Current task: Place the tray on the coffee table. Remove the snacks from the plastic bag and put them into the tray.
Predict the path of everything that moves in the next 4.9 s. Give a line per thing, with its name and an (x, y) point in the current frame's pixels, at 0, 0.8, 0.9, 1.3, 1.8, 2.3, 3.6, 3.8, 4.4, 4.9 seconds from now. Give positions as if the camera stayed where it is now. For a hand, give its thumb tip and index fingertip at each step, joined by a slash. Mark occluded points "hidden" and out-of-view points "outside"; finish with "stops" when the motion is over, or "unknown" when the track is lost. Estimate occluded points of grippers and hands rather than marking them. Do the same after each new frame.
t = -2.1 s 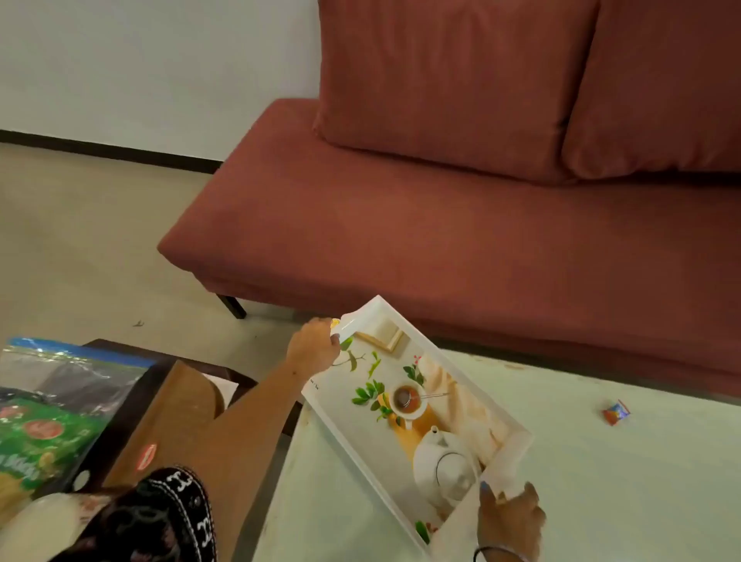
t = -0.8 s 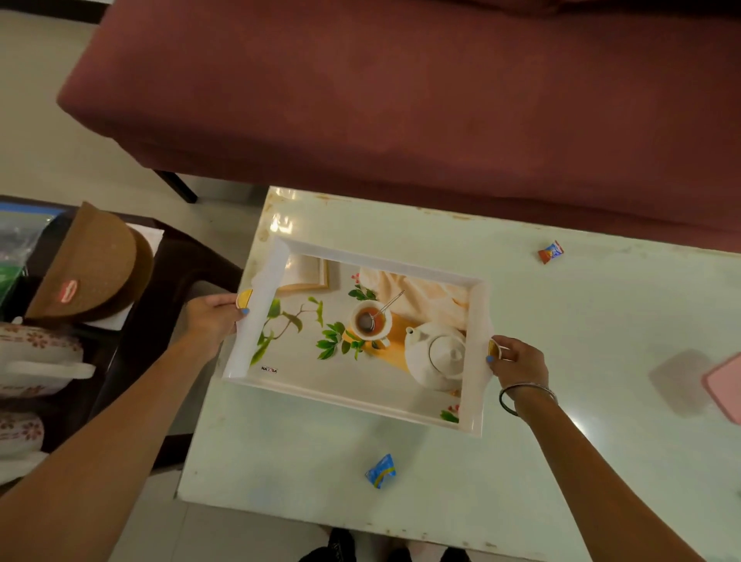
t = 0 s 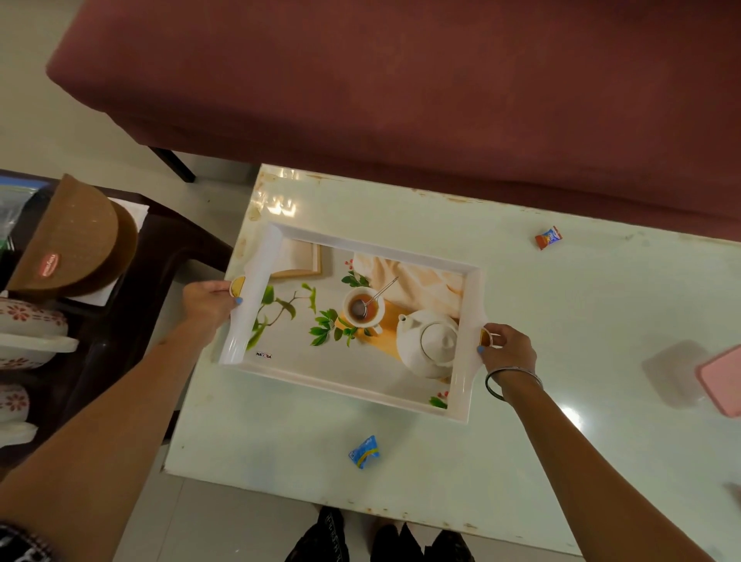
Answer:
clear zip bag with blue seal: (14, 209) (14, 209) (14, 209) (14, 209) (42, 270) (2, 246) (352, 215) (350, 249) (334, 298) (363, 301)
green snack packet: outside outside outside outside outside outside (315, 366) (301, 387) (317, 464) (300, 411)
left hand: (243, 297)/(231, 287) outside outside outside outside outside (380, 210)/(341, 228) (337, 254)/(316, 268) (265, 306)/(259, 307) (93, 380)/(86, 395)
right hand: (482, 349)/(485, 328) (242, 257)/(274, 226) (123, 232)/(171, 199) outside outside/(40, 193) outside (317, 103)/(339, 172) (333, 219)/(334, 233) (323, 308)/(333, 319) (577, 278)/(569, 287)

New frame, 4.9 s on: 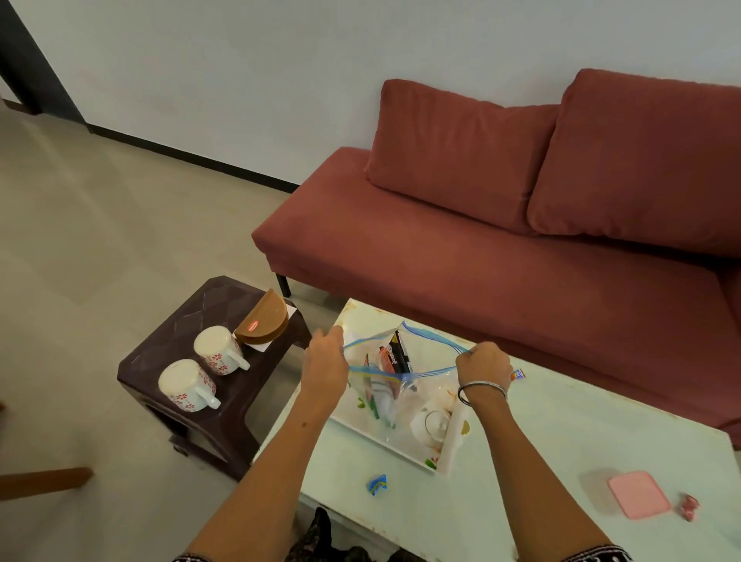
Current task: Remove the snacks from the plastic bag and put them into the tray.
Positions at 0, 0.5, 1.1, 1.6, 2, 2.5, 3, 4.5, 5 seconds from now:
clear zip bag with blue seal: (396, 377) (403, 416) (402, 402) (396, 376) (382, 367) (412, 391) (413, 396) (401, 376) (431, 399)
black and orange snack packet: (391, 357) (400, 393) (392, 378) (490, 337) (455, 413) (466, 450) stops
green snack packet: (370, 394) (361, 447) (365, 440) (379, 396) (359, 383) (393, 400) (392, 399) (475, 408) (475, 408)
left hand: (338, 349)/(338, 351) (379, 372)/(386, 351) (382, 372)/(379, 351) (360, 357)/(361, 338) (340, 359)/(340, 331) (378, 377)/(377, 345) (378, 388)/(377, 359) (356, 369)/(361, 347) (373, 379)/(393, 377)
right hand: (470, 357)/(471, 362) (415, 388)/(424, 392) (409, 373)/(413, 374) (540, 332)/(522, 321) (472, 416)/(467, 411) (429, 376)/(430, 385) (391, 389)/(403, 393) (496, 397)/(502, 396) unknown

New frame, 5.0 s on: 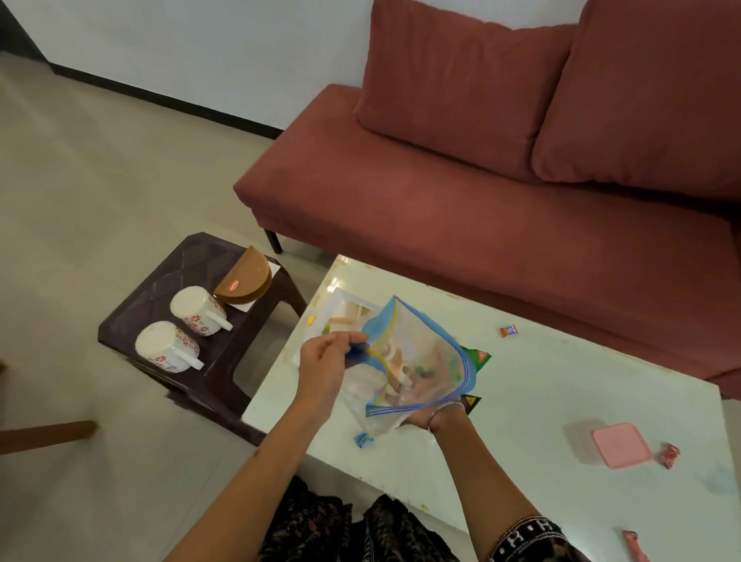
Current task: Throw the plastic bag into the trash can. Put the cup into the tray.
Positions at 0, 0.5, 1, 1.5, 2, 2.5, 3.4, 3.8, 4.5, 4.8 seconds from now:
clear zip bag with blue seal: (408, 365) (376, 360) (433, 451) outside outside outside outside outside outside outside
left hand: (348, 344)/(368, 342) (412, 365)/(354, 323) (414, 419)/(420, 431) outside outside outside outside outside outside (719, 481)/(666, 456)

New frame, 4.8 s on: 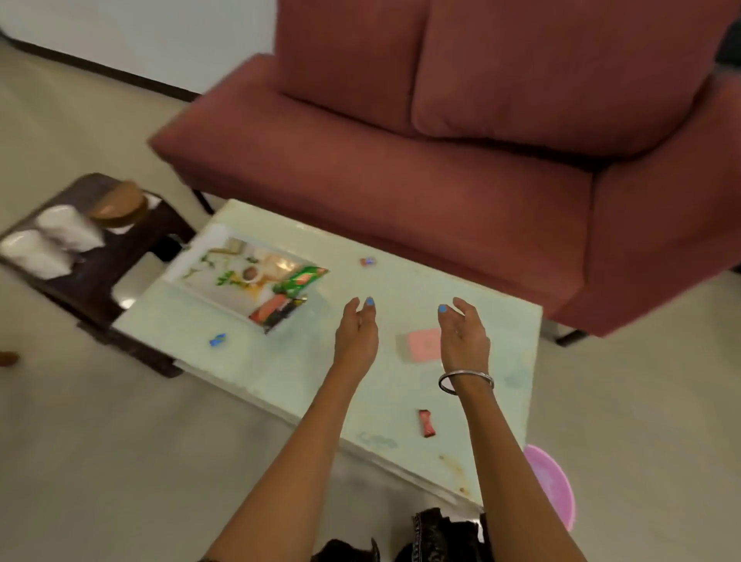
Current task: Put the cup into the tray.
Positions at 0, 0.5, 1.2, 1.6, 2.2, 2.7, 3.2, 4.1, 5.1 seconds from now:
white floral mug: (35, 254) (35, 254) (35, 254) (35, 254) (33, 247) (51, 257) (48, 260) (213, 274) (233, 283)
white floral mug: (70, 228) (70, 228) (70, 228) (70, 228) (66, 227) (87, 237) (85, 238) (236, 255) (251, 258)
left hand: (368, 300)/(360, 298) (98, 305)/(112, 298) (2, 236)/outside (14, 228)/outside (23, 251)/(6, 222) (31, 258)/(33, 229) (37, 259)/(33, 233) (205, 280)/(205, 253) (232, 291)/(225, 258)
right hand: (445, 306)/(452, 298) (183, 280)/(204, 270) (43, 200)/(52, 200) (19, 201)/(31, 192) (29, 218)/(27, 196) (51, 231)/(42, 215) (56, 234)/(49, 213) (227, 255)/(217, 237) (254, 267)/(241, 246)

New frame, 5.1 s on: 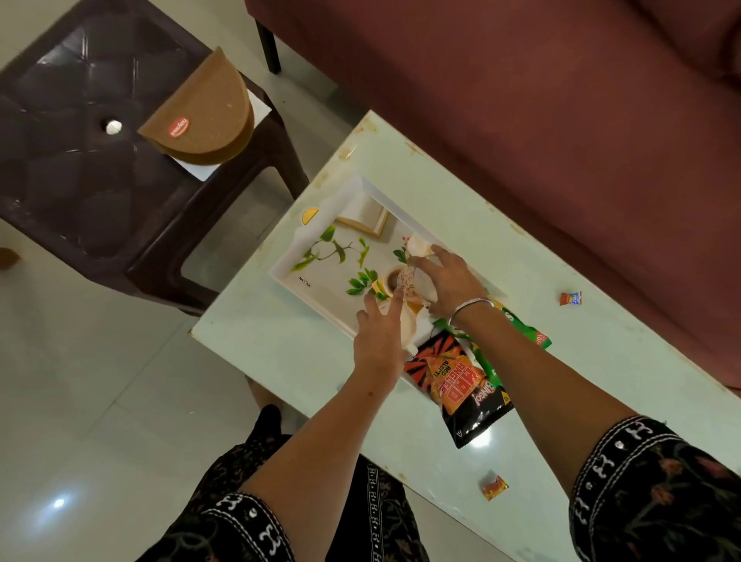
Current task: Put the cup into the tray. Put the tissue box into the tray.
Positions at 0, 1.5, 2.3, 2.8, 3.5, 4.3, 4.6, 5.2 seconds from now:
white floral mug: (419, 269) (432, 282) stops
brown semicircular tissue holder: (201, 114) (204, 99) (290, 172) (354, 245) (345, 253) stops
white paper tissue: (214, 160) (214, 160) (214, 160) (214, 160) (214, 160) (236, 144) (244, 154) (358, 241)
left hand: (407, 352)/(397, 285) (169, 134)/(154, 89) (255, 181)/(261, 188) (328, 256)/(335, 243) (288, 217)/(291, 207) (190, 134)/(175, 127) (201, 149)/(197, 146) (317, 260)/(328, 252)
right hand: (436, 306)/(414, 255) (193, 113)/(194, 112) (272, 177)/(294, 170) (339, 256)/(360, 248) (345, 246)/(363, 238) (208, 154)/(230, 166) (224, 170)/(239, 176) (333, 279)/(348, 265)

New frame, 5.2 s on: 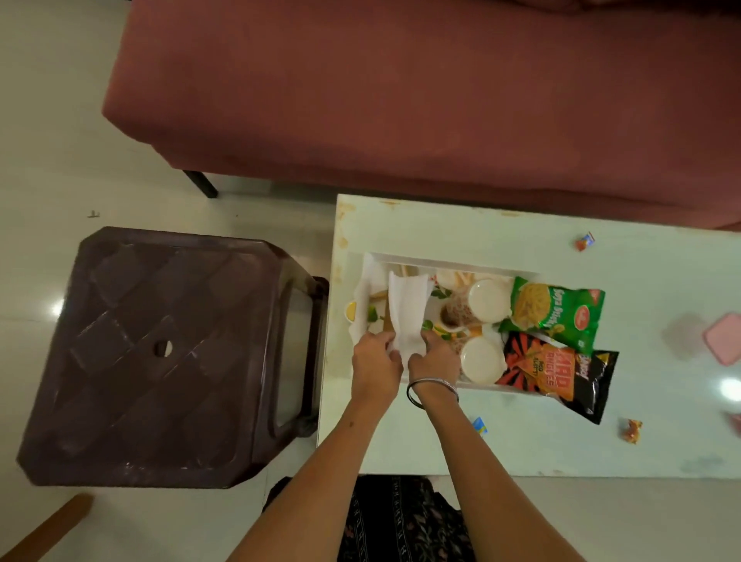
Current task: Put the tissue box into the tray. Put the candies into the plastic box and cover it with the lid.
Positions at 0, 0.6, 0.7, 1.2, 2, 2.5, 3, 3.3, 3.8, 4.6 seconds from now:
white printed serving tray: (446, 324) (446, 324) (446, 324) (446, 324) (446, 324) (446, 326) (443, 324) (454, 330) (534, 338) (570, 338)
black and orange snack packet: (558, 373) (558, 373) (558, 373) (558, 373) (558, 373) (558, 373) (557, 372) (572, 377) (672, 396) (698, 385)
green snack packet: (556, 312) (556, 312) (556, 312) (556, 312) (556, 312) (556, 312) (554, 313) (569, 316) (659, 328) (682, 328)
white floral mug: (479, 359) (479, 359) (479, 359) (479, 359) (479, 359) (479, 359) (474, 360) (488, 366) (578, 378) (614, 374)
white floral mug: (482, 302) (482, 302) (482, 302) (482, 302) (482, 302) (482, 302) (479, 301) (491, 304) (579, 310) (610, 315)
brown semicircular tissue holder: (397, 321) (397, 321) (397, 321) (397, 321) (397, 321) (397, 321) (400, 325) (412, 329) (492, 338) (535, 343)
white paper tissue: (408, 308) (406, 316) (406, 317) (403, 326) (403, 326) (403, 326) (404, 325) (415, 329) (502, 339) (549, 346)
left hand: (395, 349)/(397, 336) (396, 351)/(394, 346) (394, 353)/(391, 347) (390, 365)/(383, 359) (371, 348)/(362, 346) (357, 316)/(338, 312) (353, 319)/(341, 307) (363, 324)/(352, 312) (438, 331)/(427, 317) (485, 342)/(472, 327)
right hand: (417, 355)/(416, 335) (412, 361)/(407, 350) (415, 363)/(408, 349) (456, 356)/(454, 350) (610, 385)/(608, 383) (567, 344)/(560, 350) (563, 338)/(556, 344) (579, 340)/(576, 347) (670, 359)/(667, 366) (683, 350)/(682, 353)

